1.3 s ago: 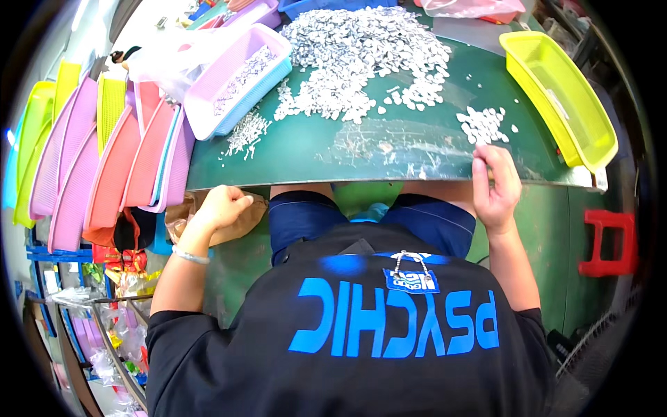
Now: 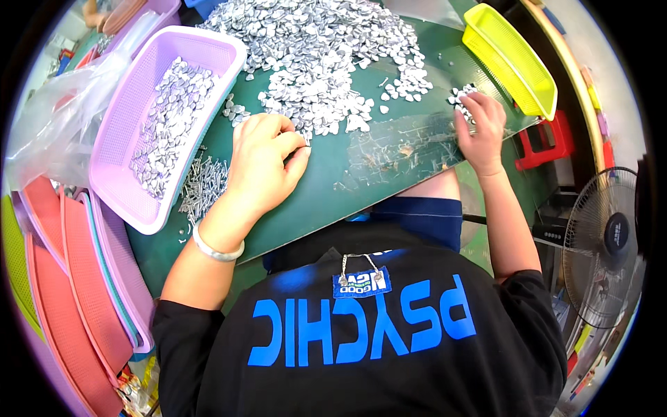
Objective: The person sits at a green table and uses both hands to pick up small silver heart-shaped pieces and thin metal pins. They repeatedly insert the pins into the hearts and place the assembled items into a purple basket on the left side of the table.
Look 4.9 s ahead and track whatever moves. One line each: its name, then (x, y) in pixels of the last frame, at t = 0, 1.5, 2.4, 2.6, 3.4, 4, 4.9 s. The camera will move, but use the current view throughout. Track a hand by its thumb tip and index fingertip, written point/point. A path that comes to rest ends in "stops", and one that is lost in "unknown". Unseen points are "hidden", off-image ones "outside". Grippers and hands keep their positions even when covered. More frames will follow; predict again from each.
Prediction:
thin metal pin: hidden hidden (292, 160) (292, 160) (272, 180) (256, 198) (231, 176)
left hand: (300, 154)/(300, 144) (307, 145)/(286, 137) (309, 137)/(305, 139) (281, 141)/(276, 141) (289, 160)/(283, 156) (266, 161)/(267, 156) (223, 172)/(219, 170)
right hand: (460, 111)/(463, 99) (356, 130)/(345, 127) (351, 126)/(344, 122) (336, 129)/(332, 126) (300, 128)/(302, 124) (306, 134)/(303, 127) (270, 157)/(271, 152)

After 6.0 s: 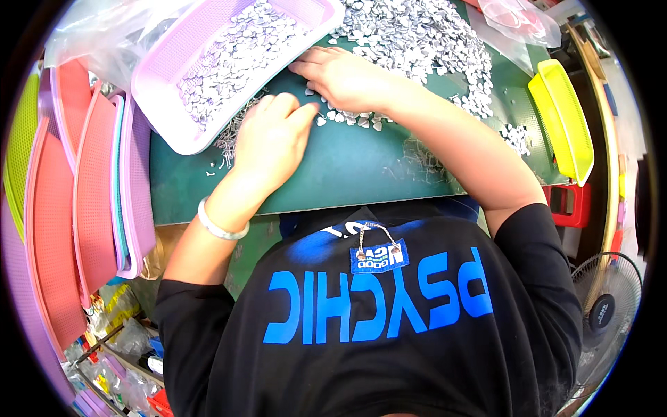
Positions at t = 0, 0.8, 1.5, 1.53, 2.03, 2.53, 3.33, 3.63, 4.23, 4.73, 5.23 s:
left hand: (303, 124)/(310, 111) (259, 121)/(257, 114) (336, 148)/(350, 125) (337, 147)/(353, 126) (359, 145)/(365, 136) (367, 142)/(364, 137) (368, 140)/(372, 135) (375, 148)/(376, 143) (272, 128)/(276, 122) (361, 165)/(368, 152) (345, 182)/(353, 166)
right hand: (311, 84)/(295, 68) (323, 138)/(308, 114) (381, 145)/(363, 120) (383, 143)/(366, 119) (388, 149)/(386, 138) (398, 146)/(398, 139) (396, 149)/(396, 142) (393, 150)/(395, 141) (388, 147)/(389, 141) (395, 161)/(391, 157) (395, 166)/(391, 160)

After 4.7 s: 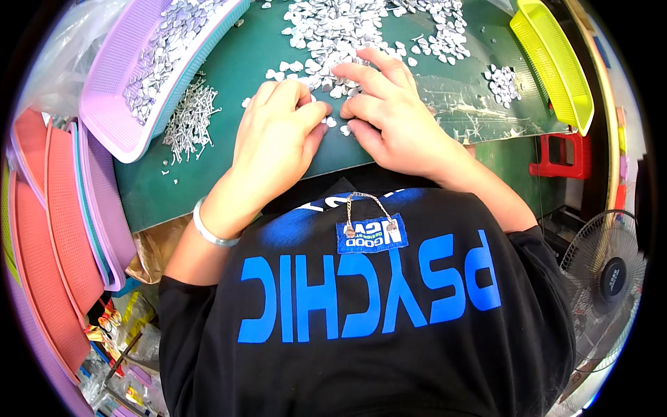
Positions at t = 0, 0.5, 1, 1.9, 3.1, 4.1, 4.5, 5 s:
small silver heart piece: hidden hidden hidden hidden (296, 94) (292, 101) (259, 98) (246, 109)
left hand: (318, 131)/(322, 115) (302, 153)/(307, 135) (291, 141)/(295, 131) (298, 125)/(299, 110) (278, 125)/(285, 113) (284, 120)/(284, 114) (248, 94)/(257, 97) (245, 111)/(256, 96)
right hand: (356, 121)/(350, 117) (356, 126)/(350, 120) (341, 129)/(337, 121) (321, 115)/(320, 104) (332, 59)/(316, 60) (318, 96)/(317, 97) (322, 99)/(319, 98) (323, 108)/(322, 106)

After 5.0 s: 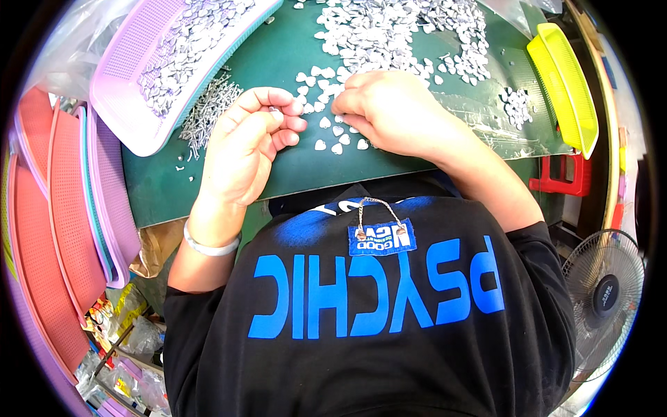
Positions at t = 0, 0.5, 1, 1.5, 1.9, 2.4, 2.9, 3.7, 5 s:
small silver heart piece: (274, 111) (284, 97) (295, 82) hidden hidden hidden hidden hidden hidden
left hand: (273, 112)/(286, 98) (178, 88)/(204, 59) (245, 45)/(303, 48) (280, 110)/(285, 103) (298, 125)/(296, 114) (281, 112)/(281, 95) (275, 117)/(273, 102) (213, 97)/(224, 76) (283, 88)/(291, 79)
right hand: (349, 116)/(348, 114) (488, 92)/(491, 89) (348, 64)/(317, 52) (336, 100)/(326, 95) (322, 101)/(313, 94) (323, 101)/(314, 95) (304, 137)/(303, 129) (339, 85)/(321, 80) (346, 63)/(331, 61)

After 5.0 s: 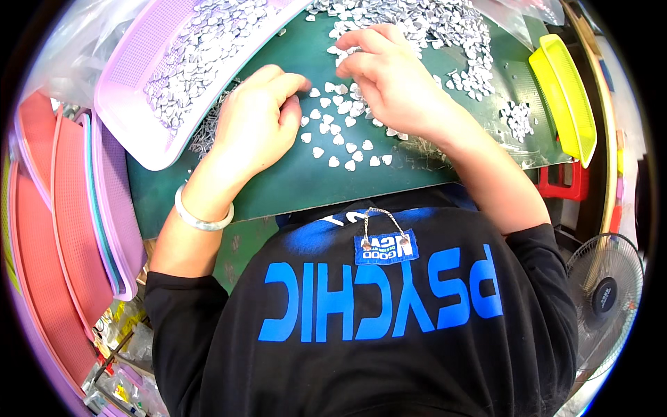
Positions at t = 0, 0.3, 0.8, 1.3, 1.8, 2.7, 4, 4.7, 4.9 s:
left hand: (295, 102)/(303, 93) (298, 97)/(316, 93) (299, 108)/(317, 107) (301, 111)/(325, 103) (323, 96)/(327, 87) (274, 96)/(304, 85) (300, 115)/(330, 114) (291, 108)/(325, 100) (292, 108)/(329, 98)
right hand: (358, 78)/(343, 76) (366, 109)/(351, 102) (367, 123)/(366, 113) (350, 115)/(346, 105) (352, 87)/(347, 79) (370, 95)/(346, 87) (373, 110)/(370, 99) (354, 95)/(354, 94) (357, 86)/(357, 85)

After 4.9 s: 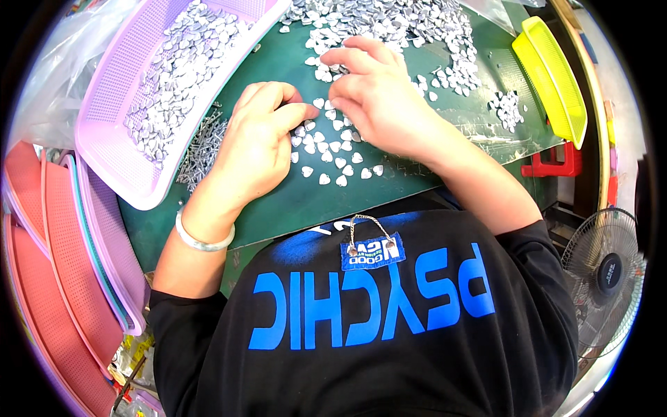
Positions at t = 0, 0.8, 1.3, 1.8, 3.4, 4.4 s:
left hand: (276, 127)/(312, 113) (284, 126)/(318, 111) (304, 132)/(330, 119) (331, 141)/(336, 131) (291, 142)/(322, 124) (329, 161)/(333, 154)
right hand: (339, 96)/(339, 95) (346, 101)/(343, 98) (365, 136)/(366, 131) (372, 129)/(372, 128) (393, 160)/(381, 148) (398, 154)/(396, 141)

